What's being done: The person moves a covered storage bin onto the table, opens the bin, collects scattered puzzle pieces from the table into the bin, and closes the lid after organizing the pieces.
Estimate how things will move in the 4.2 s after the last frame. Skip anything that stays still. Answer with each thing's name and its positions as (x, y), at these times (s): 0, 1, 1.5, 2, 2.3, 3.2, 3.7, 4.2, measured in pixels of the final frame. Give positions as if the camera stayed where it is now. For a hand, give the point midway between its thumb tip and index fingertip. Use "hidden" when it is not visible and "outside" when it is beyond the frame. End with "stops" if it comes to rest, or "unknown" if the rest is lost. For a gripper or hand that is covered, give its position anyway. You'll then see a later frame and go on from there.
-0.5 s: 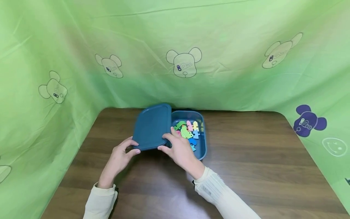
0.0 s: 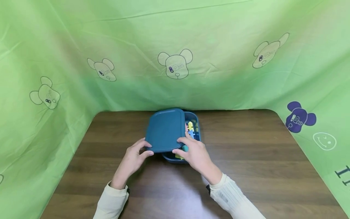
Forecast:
blue plastic lid: (166, 130) (181, 132) stops
blue plastic storage bin: (189, 137) (189, 137) (189, 137) (189, 137) (189, 137) (177, 162) stops
left hand: (161, 150) (178, 153) (178, 156) (178, 158) (177, 154) (174, 132) (173, 132) (175, 142)
right hand: (184, 147) (202, 151) (202, 154) (202, 156) (202, 152) (201, 135) (202, 139) (203, 136)

